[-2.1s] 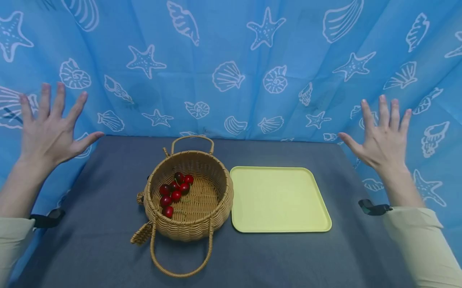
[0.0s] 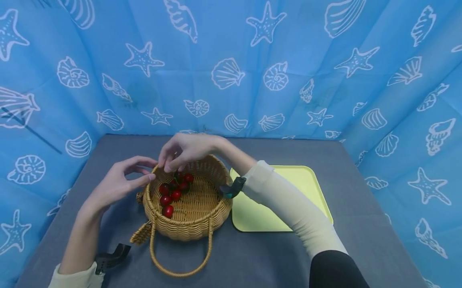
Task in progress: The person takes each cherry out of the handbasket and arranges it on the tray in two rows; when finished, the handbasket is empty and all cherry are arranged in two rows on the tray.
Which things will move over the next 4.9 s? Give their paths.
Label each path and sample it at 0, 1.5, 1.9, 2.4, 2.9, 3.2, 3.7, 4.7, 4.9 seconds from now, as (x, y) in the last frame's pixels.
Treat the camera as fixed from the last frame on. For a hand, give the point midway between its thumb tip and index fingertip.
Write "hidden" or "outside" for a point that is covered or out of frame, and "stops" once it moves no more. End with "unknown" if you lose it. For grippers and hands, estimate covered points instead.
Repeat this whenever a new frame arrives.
red cherry: (165, 190) (165, 190) (165, 190) (164, 191) (162, 191) (162, 189) (163, 193) (207, 160) (180, 206)
right hand: (170, 169) (168, 188) (169, 189) (170, 190) (169, 190) (168, 192) (168, 194) (214, 151) (232, 147)

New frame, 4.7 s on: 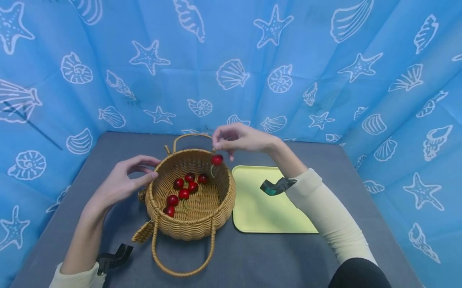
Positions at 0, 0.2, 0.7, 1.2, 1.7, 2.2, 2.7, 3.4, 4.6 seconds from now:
red cherry: (217, 160) (191, 205) (191, 205) (191, 205) (191, 205) (191, 205) (185, 209) (177, 205) (211, 152)
right hand: (219, 151) (236, 148) (229, 155) (189, 160) (173, 180) (190, 198) (193, 207) (187, 205) (220, 155)

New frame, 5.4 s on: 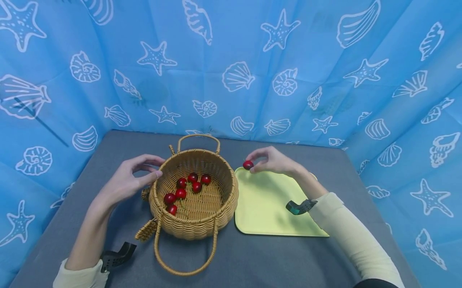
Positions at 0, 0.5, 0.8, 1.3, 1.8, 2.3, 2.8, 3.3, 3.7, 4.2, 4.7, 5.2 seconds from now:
red cherry: (248, 165) (246, 174) (246, 177) stops
right hand: (253, 168) (251, 177) (251, 180) (250, 180) (251, 180) (250, 161) (222, 152) (183, 164) (176, 186) (174, 196) stops

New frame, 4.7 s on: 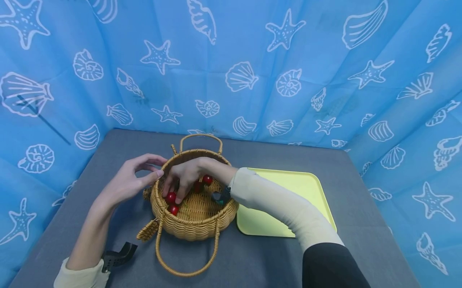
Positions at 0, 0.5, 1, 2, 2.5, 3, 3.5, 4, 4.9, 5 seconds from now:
red cherry: (171, 198) (171, 198) (172, 194) (207, 161) (249, 150) (268, 157) (272, 164) (276, 169) (272, 179) (273, 179)
right hand: (174, 199) (175, 200) (174, 195) (212, 160) (255, 151) (272, 158) (277, 166) (277, 171) (275, 181) (275, 181)

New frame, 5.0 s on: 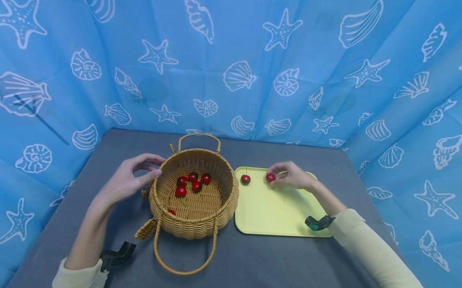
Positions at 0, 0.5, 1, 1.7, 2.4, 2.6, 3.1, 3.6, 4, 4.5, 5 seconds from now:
right hand: (274, 180) (273, 182) (273, 181) (280, 168) (239, 149) (220, 150) (183, 164) (177, 186) (180, 192) stops

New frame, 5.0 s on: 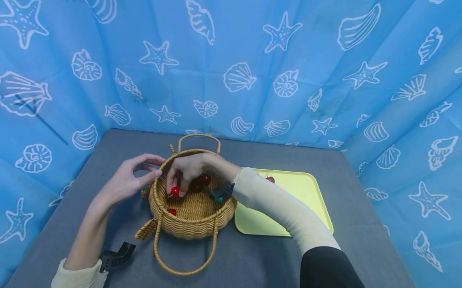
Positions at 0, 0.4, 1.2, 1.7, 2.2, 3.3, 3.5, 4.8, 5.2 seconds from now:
red cherry: (175, 191) (177, 178) (234, 149) (265, 156) (280, 167) (291, 183) stops
right hand: (179, 195) (180, 182) (238, 151) (268, 159) (283, 171) (295, 185) (295, 185) (281, 160) (246, 150)

